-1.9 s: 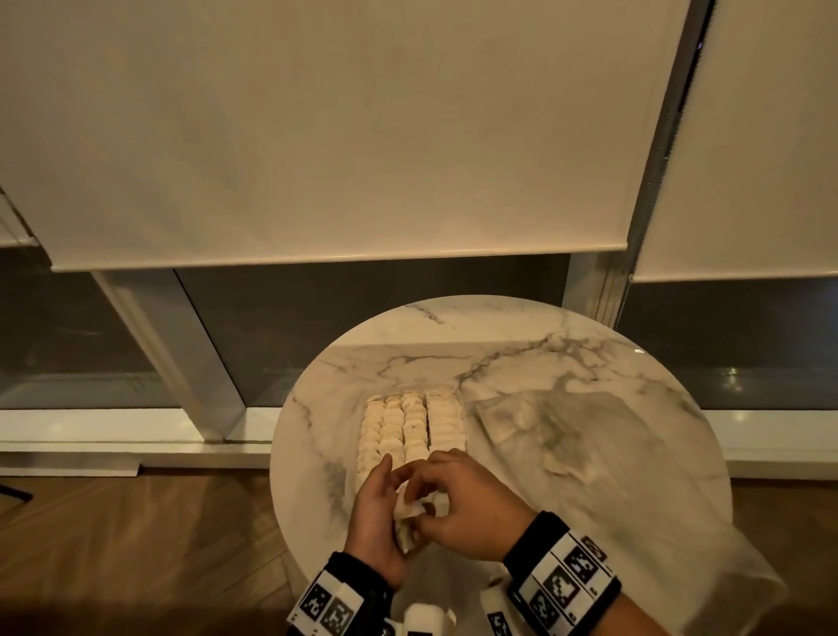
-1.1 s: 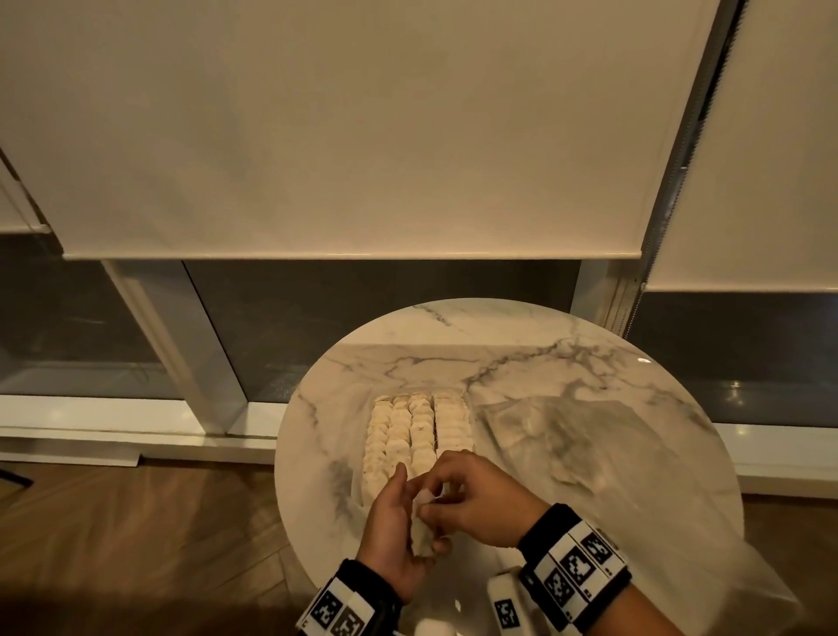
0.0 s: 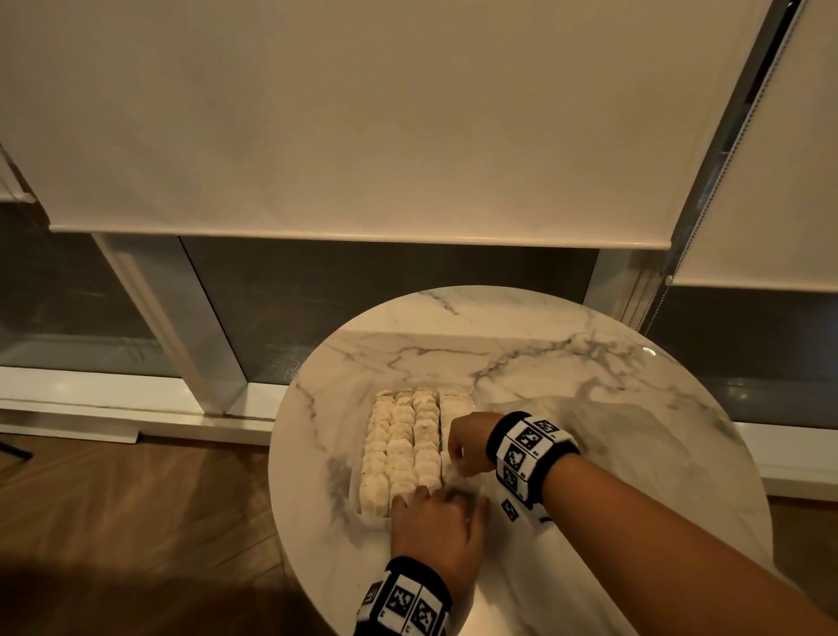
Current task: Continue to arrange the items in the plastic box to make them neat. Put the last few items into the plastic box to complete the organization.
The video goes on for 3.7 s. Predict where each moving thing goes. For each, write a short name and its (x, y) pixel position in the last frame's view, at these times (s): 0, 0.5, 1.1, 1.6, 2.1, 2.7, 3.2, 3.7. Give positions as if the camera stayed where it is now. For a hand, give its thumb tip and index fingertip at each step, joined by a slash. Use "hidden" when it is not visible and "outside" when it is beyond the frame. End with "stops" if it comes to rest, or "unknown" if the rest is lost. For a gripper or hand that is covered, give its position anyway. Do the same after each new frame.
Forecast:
translucent plastic bag: (642, 479) (642, 479) (642, 479) (642, 479) (642, 479) (682, 536) (657, 533) (650, 527)
white tea bag: (453, 468) (453, 463) (470, 483) stops
left hand: (485, 501)/(467, 501) (485, 501)/(467, 487) (487, 493)/(471, 500) (486, 491)/(472, 500) (566, 509)/(557, 500) outside/(637, 632) (622, 606)/(599, 612) (575, 591)/(578, 512)
right hand: (463, 469)/(461, 464) (467, 447)/(458, 435) (533, 439)/(532, 434) (581, 458)/(580, 457) (764, 552)/(732, 551) (791, 626)/(739, 606) (698, 609)/(658, 575) (656, 586)/(666, 489)

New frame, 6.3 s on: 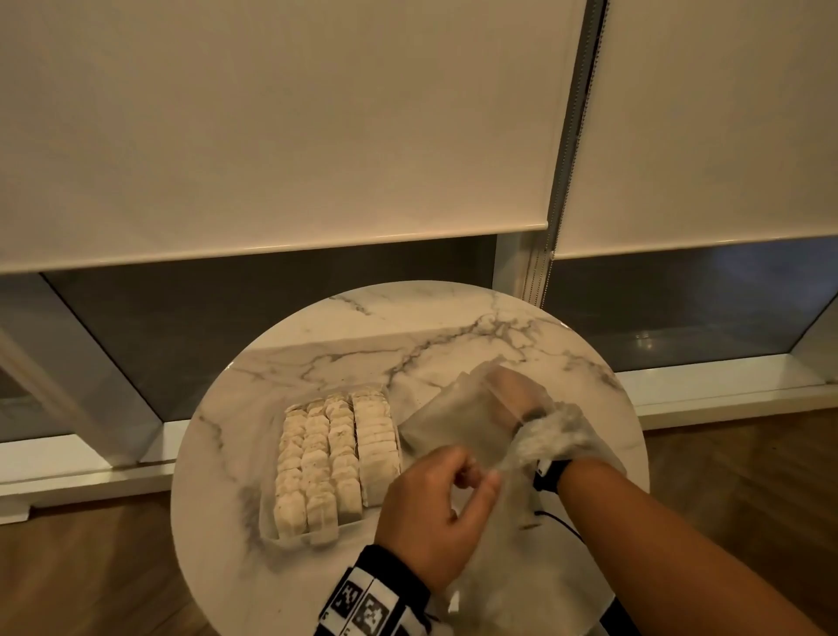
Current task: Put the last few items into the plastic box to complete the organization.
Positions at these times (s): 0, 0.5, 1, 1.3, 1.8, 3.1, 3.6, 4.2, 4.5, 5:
translucent plastic bag: (508, 459) (529, 474) (534, 482) (543, 484) (539, 460) (582, 466) stops
handful of white tea bags: hidden hidden (502, 440) (534, 448) (604, 525) (475, 398) (446, 464) (451, 491) stops
white tea bag: hidden hidden hidden hidden hidden (416, 467) (331, 478) (353, 497) (351, 505) hidden
left hand: (502, 476)/(481, 487) (504, 568)/(488, 493) (506, 553)/(496, 498) (503, 525)/(483, 471) (487, 483)/(458, 442) (428, 454)/(456, 470) (339, 455)/(351, 467) (351, 482)/(350, 480) (353, 484)/(353, 480) (369, 477)/(367, 482)

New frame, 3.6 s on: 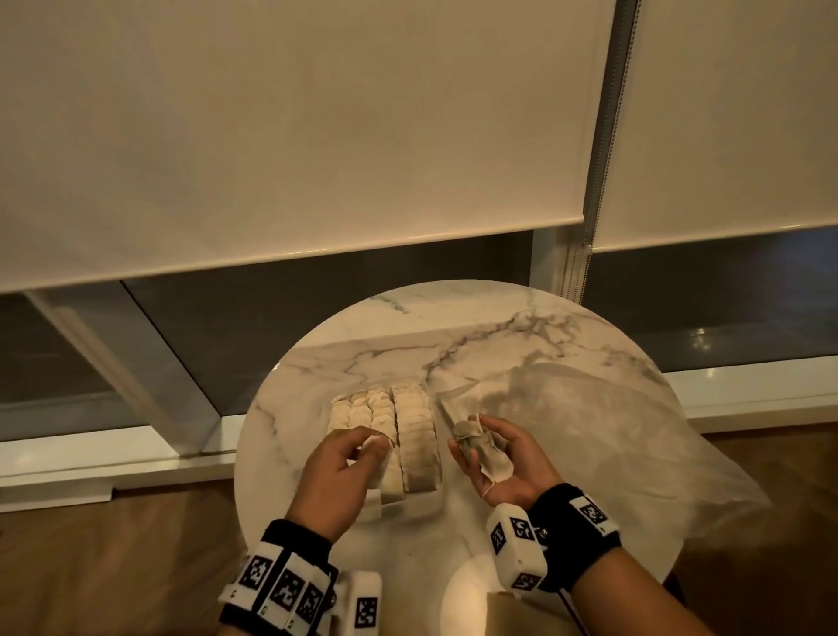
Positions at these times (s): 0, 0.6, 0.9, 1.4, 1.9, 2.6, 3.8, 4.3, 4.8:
handful of white tea bags: (482, 449) (487, 477) (489, 481) (489, 480) (488, 480) (488, 475) (481, 496) (485, 496) (483, 482)
white tea bag: (376, 456) (395, 479) (393, 487) hidden hidden hidden (390, 490) stops
white tea bag: hidden hidden hidden hidden hidden (455, 470) (359, 487) stops
left hand: (382, 436)/(393, 448) (393, 465)/(392, 464) (394, 468)/(395, 465) (410, 461)/(407, 466) (420, 501)/(401, 506) (463, 473)/(466, 453) (354, 471)/(361, 474) (347, 484)/(360, 476) (397, 465)/(399, 457)
right hand: (470, 420)/(463, 426) (477, 450)/(473, 447) (478, 452)/(475, 448) (480, 451)/(476, 445) (478, 451)/(474, 445) (482, 443)/(459, 437) (472, 469)/(455, 462) (474, 469)/(457, 461) (497, 444)/(454, 446)

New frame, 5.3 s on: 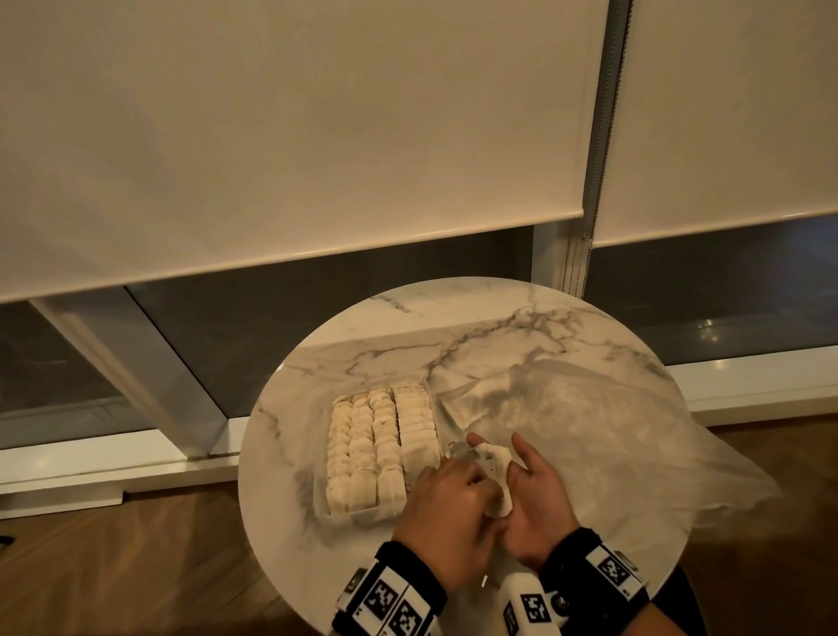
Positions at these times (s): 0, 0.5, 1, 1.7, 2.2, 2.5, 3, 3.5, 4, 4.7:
handful of white tea bags: (488, 468) (502, 469) (516, 472) (514, 473) (509, 473) (509, 471) (495, 455) (501, 477) (492, 475) (480, 485)
white tea bag: (498, 498) (488, 474) (422, 468) stops
white tea bag: hidden hidden hidden hidden hidden hidden hidden (493, 464) (393, 473) (334, 489)
left hand: (504, 518)/(499, 506) (492, 479)/(491, 477) (410, 440)/(415, 440) (421, 443)/(426, 443) (426, 474)/(426, 482) (433, 457)/(433, 464) (523, 466)/(503, 478) (486, 461)/(489, 467) (403, 466)/(405, 455) (326, 480)/(332, 465)
right hand: (506, 434)/(463, 438) (514, 437)/(480, 437) (529, 445)/(502, 445) (526, 448)/(498, 447) (526, 447)/(491, 449) (534, 443)/(492, 446) (540, 442)/(475, 443) (528, 447)/(482, 447) (491, 470)/(481, 454) (472, 480)/(464, 463)

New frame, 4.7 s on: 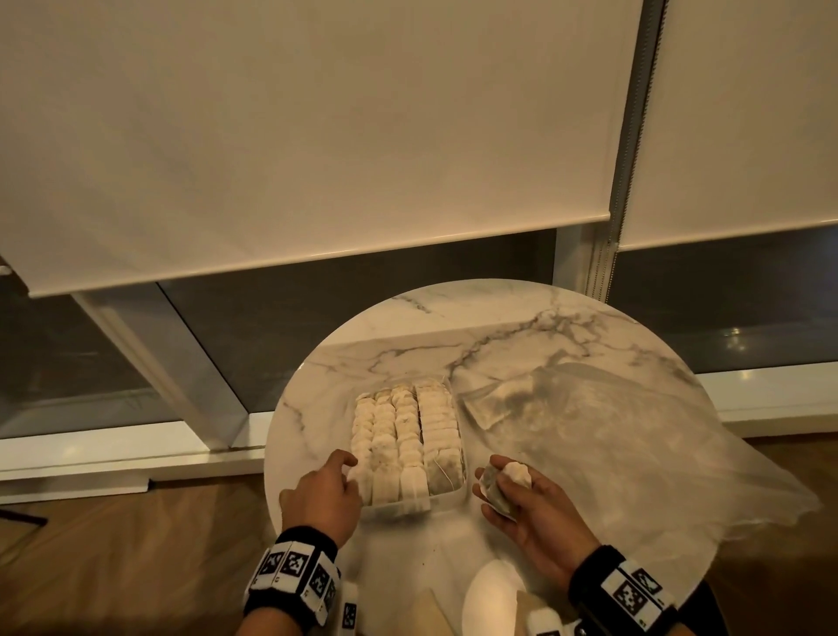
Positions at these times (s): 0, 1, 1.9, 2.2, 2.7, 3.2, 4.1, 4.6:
translucent plastic bag: (635, 449) (635, 449) (635, 449) (635, 449) (635, 449) (635, 449) (635, 449) (592, 451)
handful of white tea bags: (504, 485) (489, 485) (413, 457) (408, 460) (392, 468) (377, 485) hidden hidden
white tea bag: hidden hidden (383, 450) (353, 465) (356, 476) hidden hidden hidden
left hand: (352, 474)/(357, 459) (349, 486)/(354, 465) (390, 454)/(400, 459) (352, 458)/(349, 452) (354, 470)/(354, 457) (359, 480)/(363, 485) (396, 486)/(390, 496) (704, 592)/(693, 560)
right hand: (497, 479)/(488, 462) (479, 490)/(487, 465) (401, 453)/(404, 451) (404, 450)/(404, 448) (394, 471)/(381, 458) (378, 490)/(368, 476) (542, 458)/(537, 450) (762, 534)/(739, 553)

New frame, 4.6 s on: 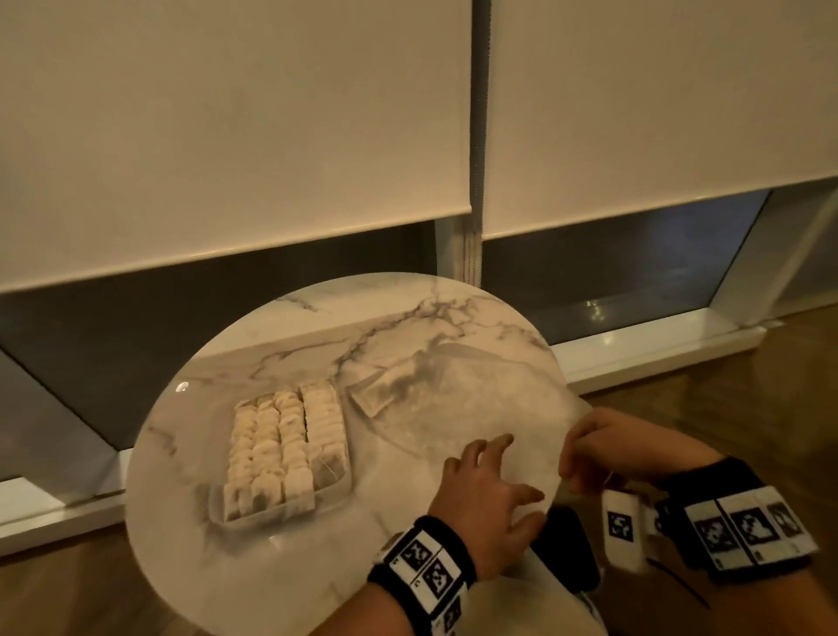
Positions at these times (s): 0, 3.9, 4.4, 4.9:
translucent plastic bag: (471, 420) (459, 429) (462, 416) (447, 362)
left hand: (541, 513)/(537, 490) (395, 377)/(405, 366) (350, 324)/(371, 321) (490, 405)/(478, 367)

